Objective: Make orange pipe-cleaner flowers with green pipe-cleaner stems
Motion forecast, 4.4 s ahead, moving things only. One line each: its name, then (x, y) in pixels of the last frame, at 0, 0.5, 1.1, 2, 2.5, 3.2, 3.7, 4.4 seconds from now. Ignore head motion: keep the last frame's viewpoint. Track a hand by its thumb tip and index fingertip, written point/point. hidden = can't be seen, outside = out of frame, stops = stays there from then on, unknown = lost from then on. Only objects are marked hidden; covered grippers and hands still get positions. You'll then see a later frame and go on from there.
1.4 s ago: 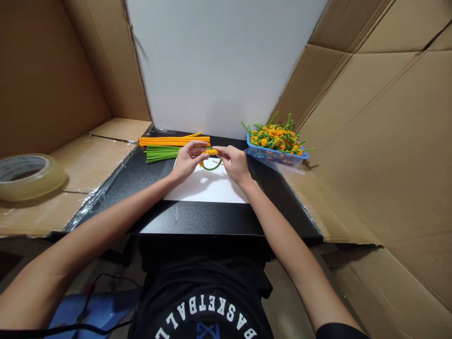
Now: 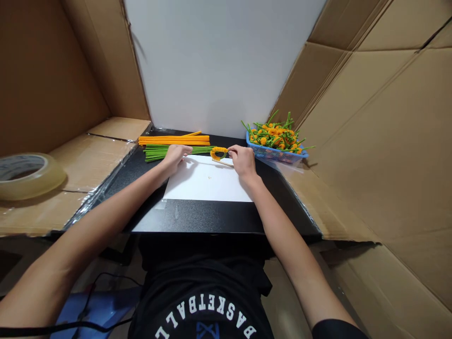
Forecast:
orange pipe-cleaner flower with green stem: (218, 153) (214, 159) (215, 155) (210, 150) (213, 146) (216, 148) (209, 153) (208, 157)
left hand: (193, 150)/(191, 150) (212, 162)/(208, 164) (194, 157)/(191, 159) (211, 154)/(208, 157) (206, 147)/(205, 154) (205, 150)/(206, 156) (217, 154)/(210, 151) (213, 159)/(212, 158)
right hand: (230, 151)/(224, 151) (222, 154)/(217, 154) (230, 154)/(226, 155) (221, 151)/(220, 147) (218, 146)/(214, 149) (225, 146)/(220, 151) (215, 149)/(211, 151) (214, 151)/(212, 152)

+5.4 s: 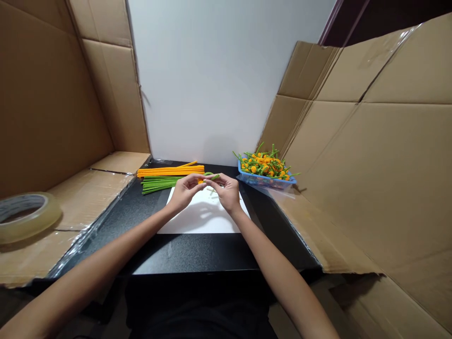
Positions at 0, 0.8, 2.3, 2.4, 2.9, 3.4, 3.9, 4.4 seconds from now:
left hand: (207, 185)/(207, 180) (208, 187)/(208, 178) (203, 184)/(201, 177) (202, 183)/(199, 177) (208, 184)/(207, 185) (206, 182)/(203, 183) (208, 184)/(207, 181) (210, 189)/(199, 187)
right hand: (206, 179)/(205, 180) (209, 179)/(206, 181) (206, 177)/(206, 180) (217, 169)/(207, 178) (206, 179)/(206, 183) (204, 181)/(205, 187) (206, 180)/(208, 183) (199, 184)/(201, 186)

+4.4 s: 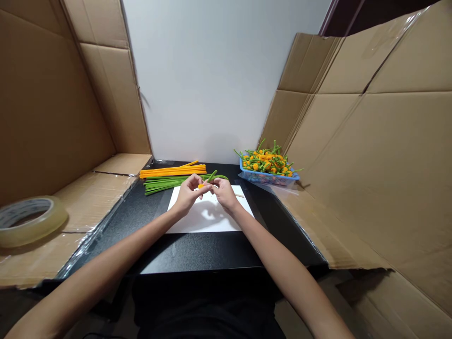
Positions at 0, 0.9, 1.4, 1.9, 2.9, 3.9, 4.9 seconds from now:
orange pipe-cleaner flower with green stem: (203, 185) (209, 187) (201, 184) (204, 191) (211, 201) (199, 183) (204, 186)
left hand: (212, 188)/(202, 186) (211, 193)/(205, 189) (203, 189)/(202, 185) (198, 196)/(196, 197) (211, 202)/(208, 202) (204, 183)/(198, 183) (208, 191)/(204, 185)
right hand: (201, 183)/(203, 185) (207, 183)/(208, 184) (196, 181)/(201, 186) (199, 185)/(202, 187) (220, 166)/(218, 171) (223, 170)/(223, 167) (206, 180)/(207, 182)

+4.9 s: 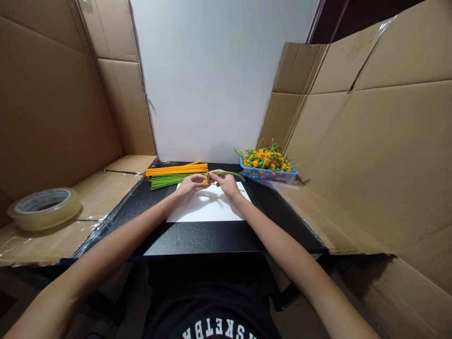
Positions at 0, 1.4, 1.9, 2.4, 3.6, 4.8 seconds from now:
right hand: (208, 173)/(209, 176) (204, 185)/(204, 183) (204, 187)/(205, 186) (207, 184)/(209, 186) (206, 182)/(209, 181) (208, 182)/(208, 181)

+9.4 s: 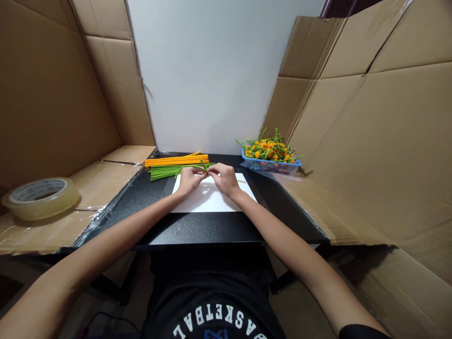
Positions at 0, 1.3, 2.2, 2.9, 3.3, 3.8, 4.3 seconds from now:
orange pipe-cleaner flower with green stem: (206, 171) (209, 184) (209, 185) (210, 176) (214, 173) stops
left hand: (212, 174)/(208, 172) (216, 187)/(209, 185) (214, 190)/(209, 188) (213, 180)/(208, 175) (215, 178)/(212, 175) (214, 176)/(210, 173) (211, 173)/(208, 170)
right hand: (210, 172)/(205, 173) (207, 166)/(212, 169) (210, 162)/(214, 166) (210, 163)/(213, 166) (215, 165)/(217, 163) (213, 170)/(211, 172) (214, 170)/(216, 170)

